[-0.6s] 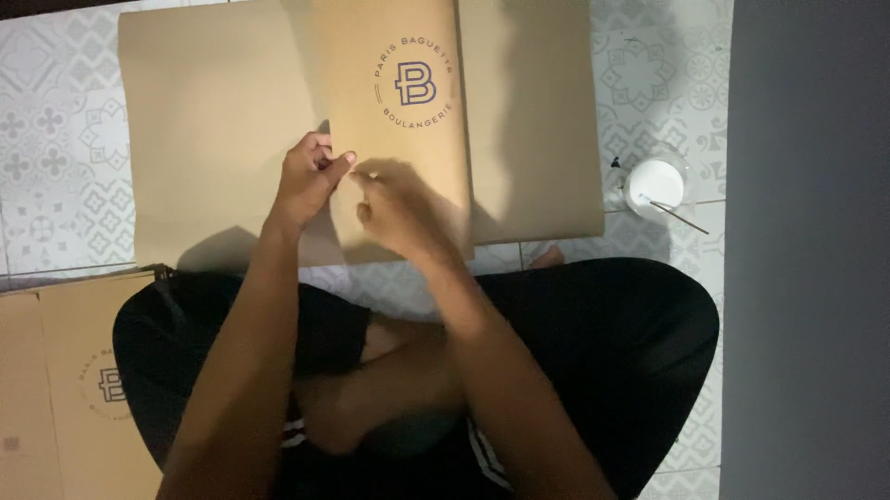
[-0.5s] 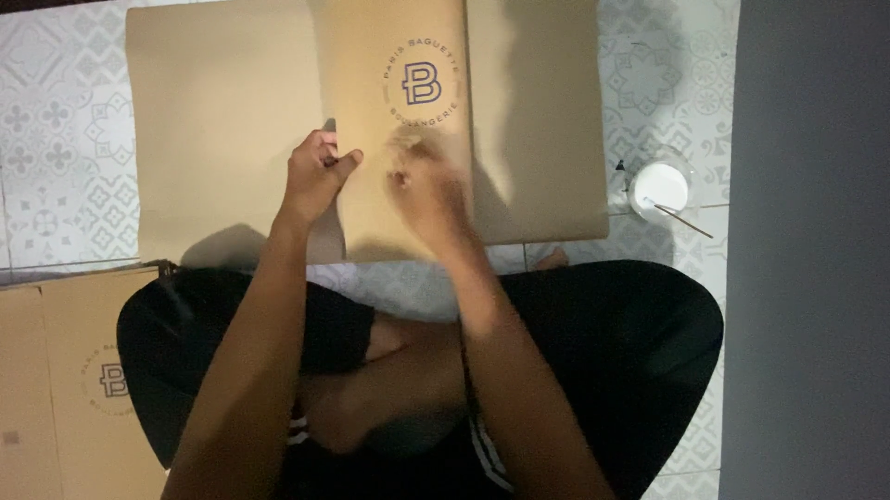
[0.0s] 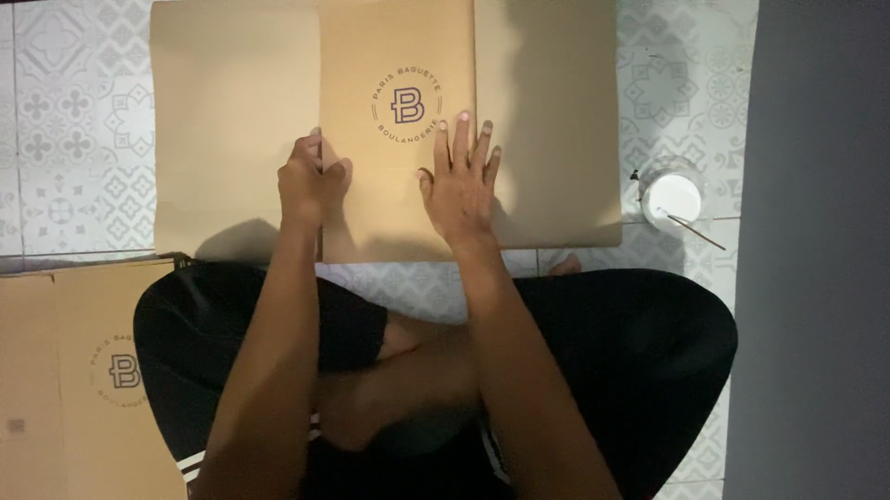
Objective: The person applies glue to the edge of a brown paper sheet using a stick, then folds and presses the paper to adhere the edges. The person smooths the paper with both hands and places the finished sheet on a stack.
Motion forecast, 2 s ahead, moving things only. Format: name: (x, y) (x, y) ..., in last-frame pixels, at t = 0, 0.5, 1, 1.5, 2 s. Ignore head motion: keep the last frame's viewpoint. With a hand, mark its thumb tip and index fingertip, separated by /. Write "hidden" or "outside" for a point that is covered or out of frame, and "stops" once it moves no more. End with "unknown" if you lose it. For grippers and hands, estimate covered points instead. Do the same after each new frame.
left hand: (337, 165)/(316, 142) (326, 166)/(309, 140) (316, 164)/(307, 140) stops
right hand: (420, 172)/(441, 125) (453, 144)/(465, 108) (459, 164)/(479, 138) (465, 159)/(472, 141) (467, 163)/(473, 142)

